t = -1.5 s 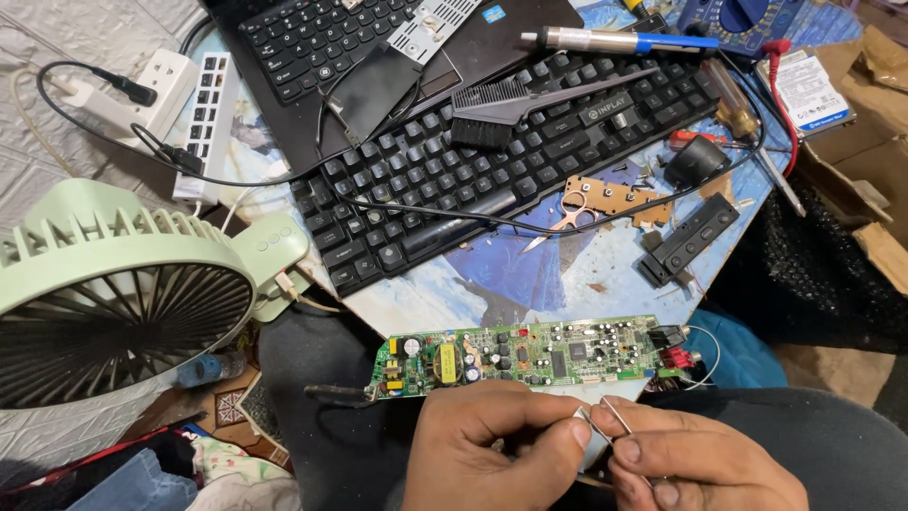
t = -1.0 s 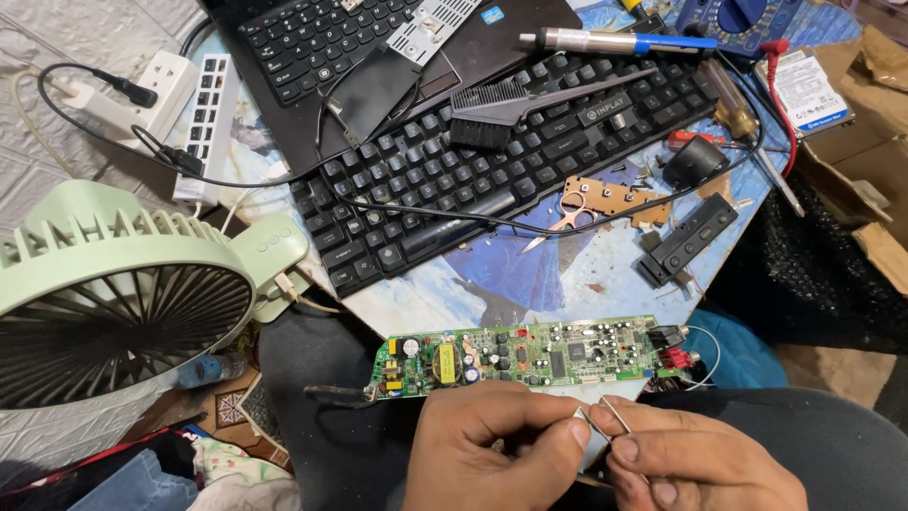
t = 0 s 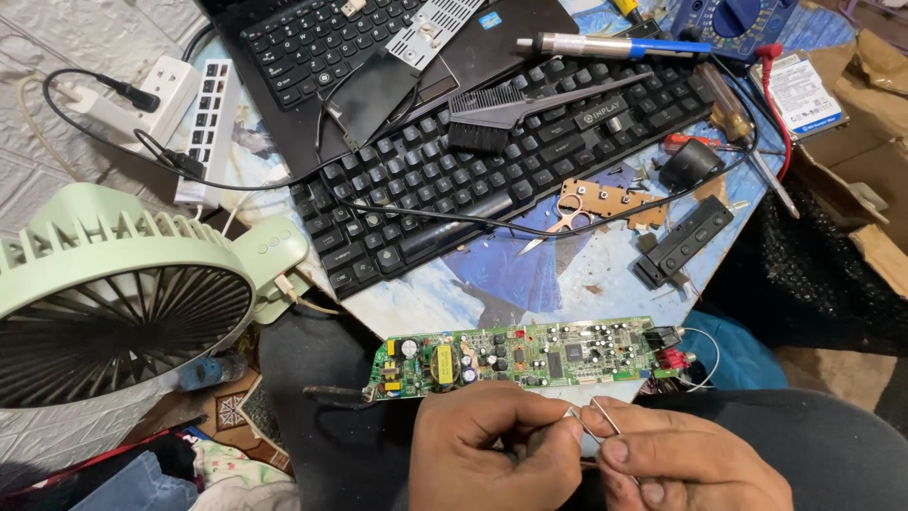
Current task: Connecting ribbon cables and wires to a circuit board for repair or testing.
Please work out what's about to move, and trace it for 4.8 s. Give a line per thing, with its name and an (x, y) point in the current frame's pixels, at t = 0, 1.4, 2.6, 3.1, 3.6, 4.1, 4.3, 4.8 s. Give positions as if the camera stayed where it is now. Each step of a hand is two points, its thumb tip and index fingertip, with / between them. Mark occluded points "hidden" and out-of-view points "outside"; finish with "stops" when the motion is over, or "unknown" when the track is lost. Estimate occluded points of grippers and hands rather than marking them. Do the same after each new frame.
metal tweezers with pink handle: (614, 443) (616, 441) (621, 442) (620, 440) (622, 440) (629, 442) (638, 439) (711, 469)
left hand: (576, 421)/(571, 416) (577, 416)/(574, 413) (581, 420)/(587, 416) (581, 416)/(582, 415) (582, 415)/(579, 419) (586, 418)/(589, 415) (588, 417)/(596, 418) (579, 413)/(596, 405)
right hand: (601, 471)/(644, 505) (605, 466)/(642, 494) (611, 465)/(655, 487) (608, 462)/(654, 492) (606, 455)/(652, 497) (620, 473)/(664, 496) (636, 480)/(681, 486) (658, 446)/(668, 422)

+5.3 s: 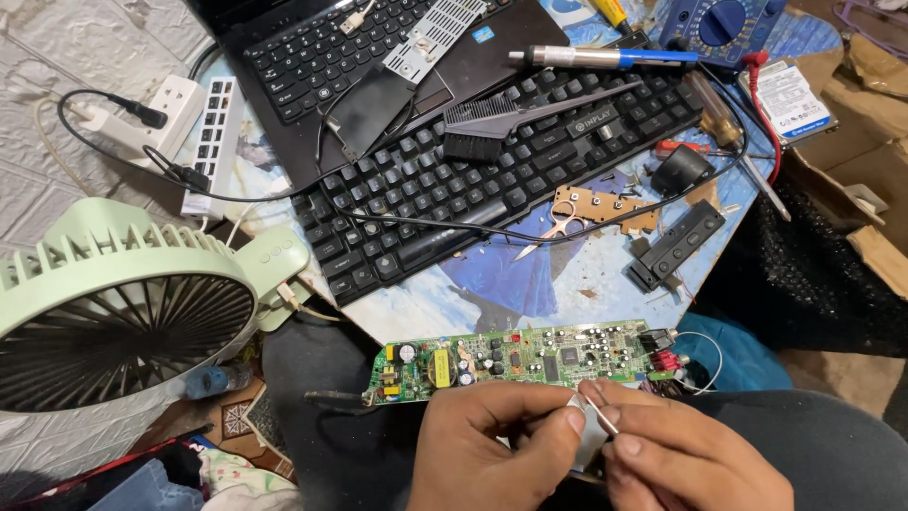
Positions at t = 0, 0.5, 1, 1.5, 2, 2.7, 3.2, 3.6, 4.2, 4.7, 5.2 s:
left hand: (573, 414)/(594, 406) (577, 413)/(595, 413) (577, 413)/(587, 406) (581, 411)/(586, 406) (583, 418)/(585, 405) (582, 423)/(596, 416) (585, 422)/(590, 418) (589, 423)/(589, 421) (590, 422)/(593, 427) stops
right hand: (608, 464)/(611, 434) (601, 480)/(594, 441) (601, 479)/(596, 435) (603, 480)/(594, 439) (600, 504)/(597, 425) (595, 494)/(600, 452) (601, 498)/(601, 439) outside/(606, 447) outside/(604, 449) (612, 507)/(601, 447) outside/(605, 449)

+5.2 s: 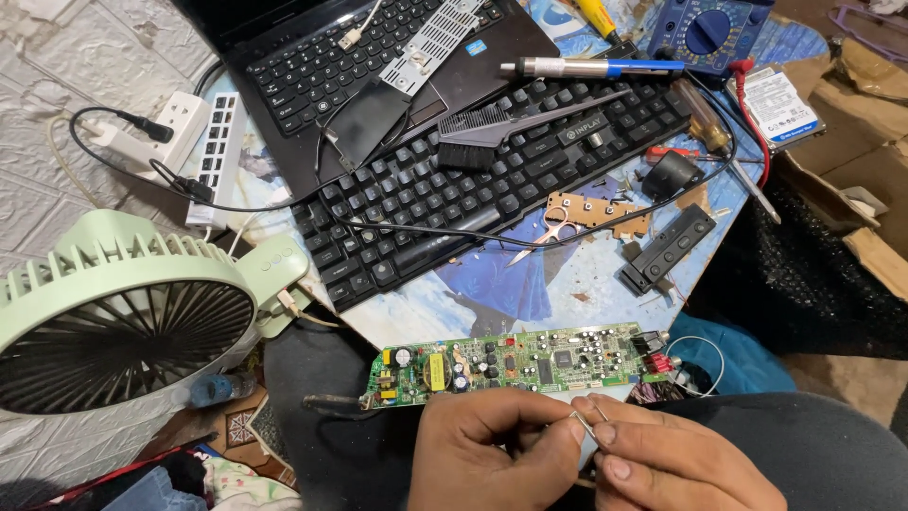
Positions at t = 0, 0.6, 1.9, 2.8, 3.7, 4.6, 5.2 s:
right hand: outside/(596, 450) (582, 491)/(587, 431) (584, 491)/(588, 443) (591, 496)/(586, 424) (580, 489)/(588, 445) (578, 486)/(585, 438) (582, 479)/(583, 423)

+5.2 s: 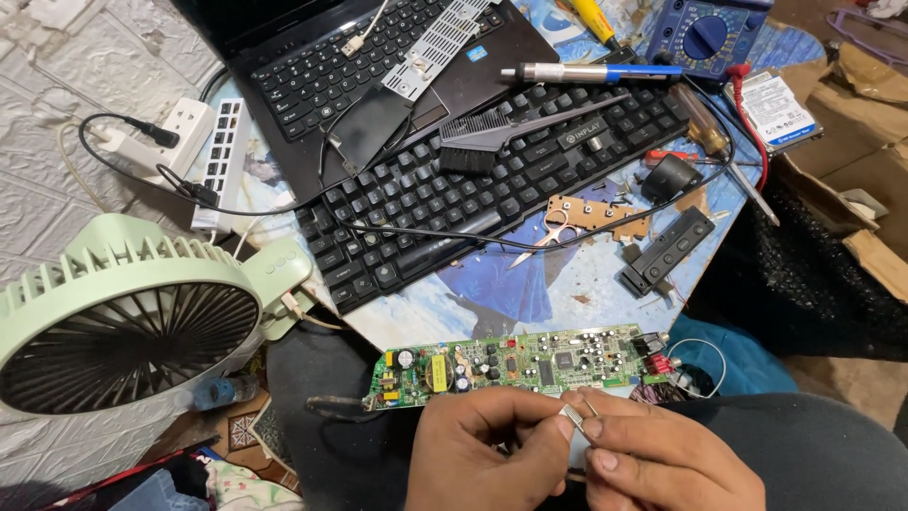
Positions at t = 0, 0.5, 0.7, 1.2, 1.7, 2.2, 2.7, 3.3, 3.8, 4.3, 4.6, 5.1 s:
right hand: (584, 481)/(585, 426) (583, 475)/(581, 423) (585, 477)/(584, 431) (591, 473)/(586, 419) (588, 476)/(591, 441) (592, 474)/(590, 446) (589, 480)/(593, 433) (594, 483)/(592, 427) (594, 486)/(593, 426) (596, 474)/(597, 456) stops

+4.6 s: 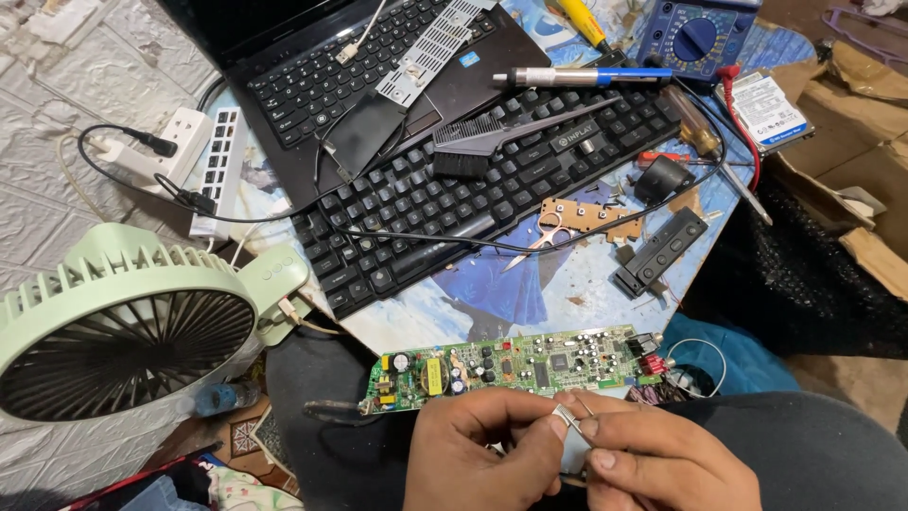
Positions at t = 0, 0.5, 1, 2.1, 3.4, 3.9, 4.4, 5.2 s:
right hand: (585, 476)/(591, 449) (589, 473)/(590, 452) (587, 482)/(586, 442) (586, 479)/(591, 454) (598, 472)/(591, 442) (595, 460)/(598, 461) (591, 462)/(596, 455) (588, 448)/(599, 457)

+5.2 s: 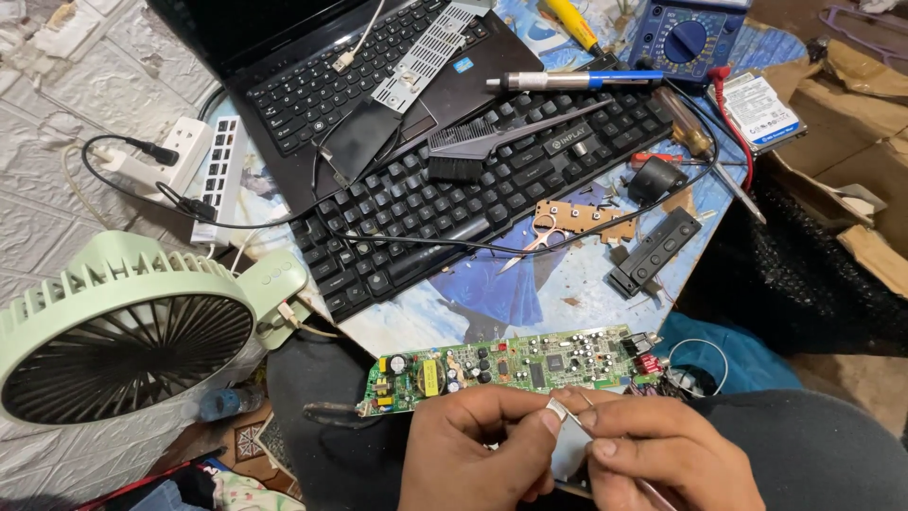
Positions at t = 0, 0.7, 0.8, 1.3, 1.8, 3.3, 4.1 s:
right hand: (582, 447)/(593, 456) (586, 452)/(593, 456) (586, 455)/(594, 456) (596, 453)/(597, 456) stops

